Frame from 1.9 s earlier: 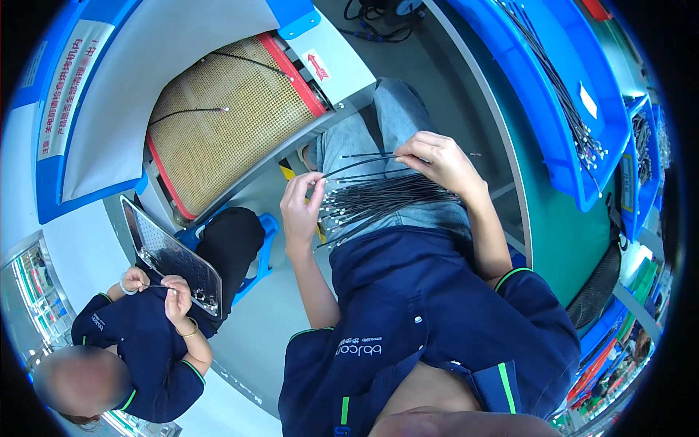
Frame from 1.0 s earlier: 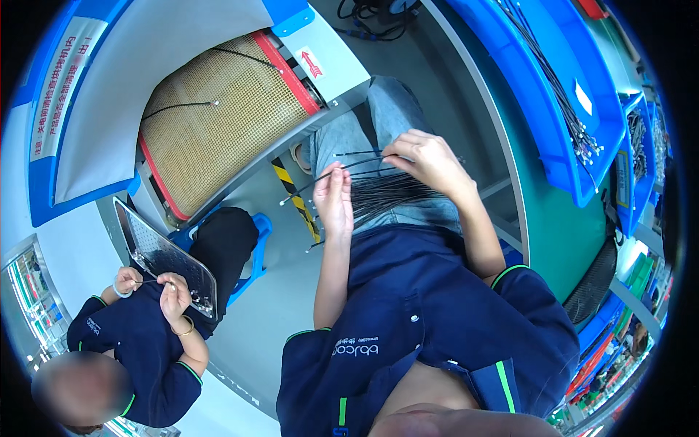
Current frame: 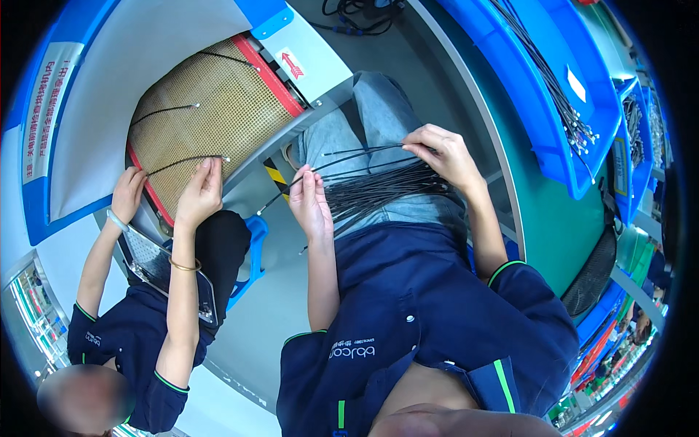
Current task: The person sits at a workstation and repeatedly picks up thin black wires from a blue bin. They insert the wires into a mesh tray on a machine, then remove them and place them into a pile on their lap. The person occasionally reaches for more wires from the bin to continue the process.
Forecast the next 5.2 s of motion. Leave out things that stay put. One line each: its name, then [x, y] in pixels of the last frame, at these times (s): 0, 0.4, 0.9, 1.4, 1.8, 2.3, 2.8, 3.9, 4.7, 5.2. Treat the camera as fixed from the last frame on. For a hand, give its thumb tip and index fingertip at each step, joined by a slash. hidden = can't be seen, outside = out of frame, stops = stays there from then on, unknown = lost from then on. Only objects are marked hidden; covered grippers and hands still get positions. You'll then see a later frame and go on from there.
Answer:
thin black wire with metal terminals: [344, 160] [343, 162] [342, 163] [341, 162] [339, 161] [335, 158] [321, 155] [227, 90] [234, 86] [234, 86]
thin black wire with metal terminals: [382, 146] [382, 146] [382, 146] [382, 146] [382, 146] [382, 146] [382, 146] [382, 146] [362, 147] [357, 150]
left hand: [302, 176]/[304, 165] [304, 176]/[304, 166] [304, 175]/[305, 166] [303, 173]/[304, 164] [304, 172]/[304, 163] [306, 166]/[307, 157] [301, 160]/[302, 150] [352, 164]/[350, 146] [343, 159]/[345, 144] [341, 161]/[340, 154]
right hand: [407, 149]/[407, 143] [409, 157]/[410, 150] [409, 156]/[410, 150] [408, 156]/[410, 149] [412, 161]/[411, 145] [377, 160]/[379, 147] [364, 150]/[366, 142] [266, 89]/[271, 86] [312, 68]/[322, 65] [379, 142]/[380, 134]

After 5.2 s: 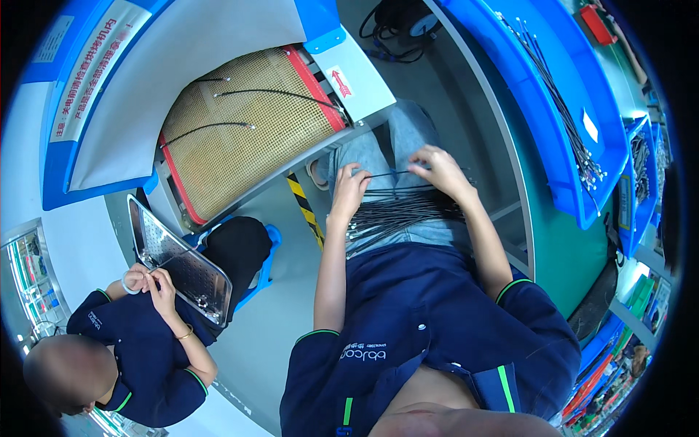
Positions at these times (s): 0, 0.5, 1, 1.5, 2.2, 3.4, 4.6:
thin black wire with metal terminals: [282, 93] [273, 87] [265, 84] [258, 87] [255, 84] [291, 71] [291, 71]
thin black wire with metal terminals: [399, 172] [396, 168] [391, 165] [389, 166] [383, 168] [450, 169] [442, 170]
left hand: [369, 181]/[369, 175] [372, 183]/[372, 175] [374, 184]/[374, 176] [374, 183]/[374, 175] [373, 183]/[374, 174] [368, 199]/[365, 193] [363, 199]/[361, 192]
right hand: [410, 167]/[411, 160] [302, 89]/[305, 86] [291, 89]/[297, 82] [290, 87]/[293, 81] [283, 88]/[293, 82] [391, 194]/[390, 187] [396, 192]/[392, 184]

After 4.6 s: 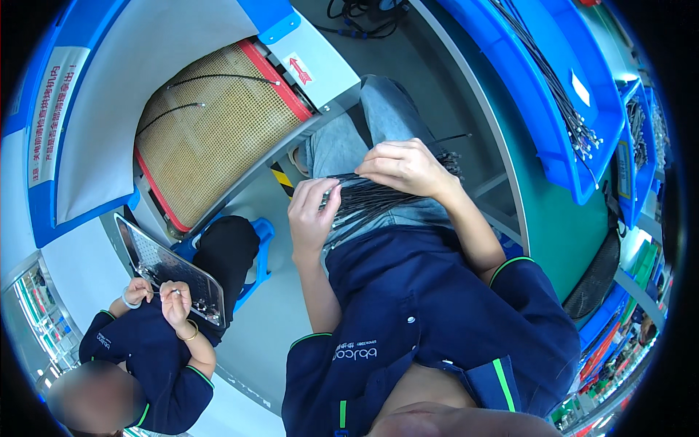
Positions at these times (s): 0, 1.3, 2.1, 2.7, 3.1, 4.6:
thin black wire with metal terminals: [402, 156] [388, 151] [369, 156] [345, 154] [340, 159] [338, 156]
left hand: [337, 188]/[333, 182] [317, 183]/[312, 178] [350, 163]/[350, 153] [304, 174]/[305, 166] [298, 176]/[299, 167] [308, 167]/[310, 159]
right hand: [369, 177]/[364, 170] [399, 155]/[393, 147] [382, 158]/[381, 150] [407, 141]/[405, 134] [405, 151]/[406, 148] [376, 157]/[379, 146]

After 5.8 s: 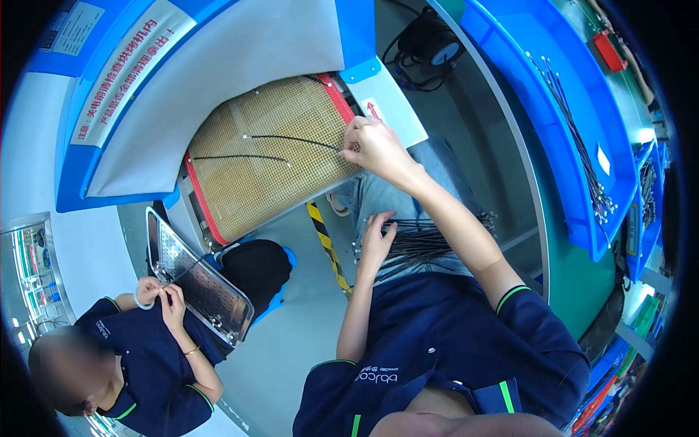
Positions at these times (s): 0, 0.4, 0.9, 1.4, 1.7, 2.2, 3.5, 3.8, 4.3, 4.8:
thin black wire with metal terminals: [305, 141] [299, 126] [320, 131] [361, 123] stops
thin black wire with metal terminals: hidden hidden hidden hidden hidden [431, 231] [460, 219] [454, 224] [455, 223] [450, 222]
left hand: [394, 224]/[391, 212] [395, 226]/[394, 214] [383, 229]/[382, 217] [358, 231]/[355, 221] [365, 230]/[362, 216] [375, 237]/[378, 231] [390, 239]/[391, 235] [390, 240]/[391, 236] [392, 242]/[393, 236] [381, 239]/[382, 234]
right hand: [346, 155]/[351, 148] [328, 138]/[334, 133] [348, 137]/[353, 132] [430, 225]/[431, 218] [432, 225]/[435, 220] [433, 235]/[427, 222] [419, 240]/[415, 231] [419, 238]/[415, 229] [420, 240]/[415, 232] [437, 226]/[434, 218]

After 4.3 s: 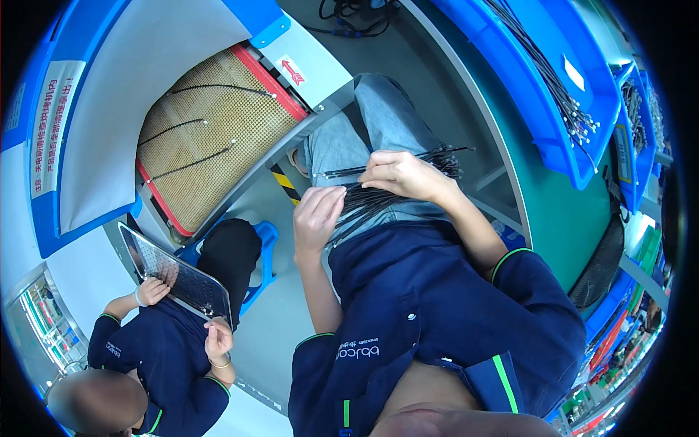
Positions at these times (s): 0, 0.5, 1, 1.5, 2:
thin black wire with metal terminals: [406, 163] [400, 163] [379, 157] [354, 160] [338, 162]
left hand: [341, 196]/[340, 189] [330, 195]/[328, 189] [326, 179]/[317, 168] [318, 174]/[318, 167] [298, 181]/[297, 174]
right hand: [369, 188]/[362, 180] [386, 170]/[381, 162] [382, 161]/[377, 154] [381, 156]/[382, 151] [397, 145]/[395, 139]

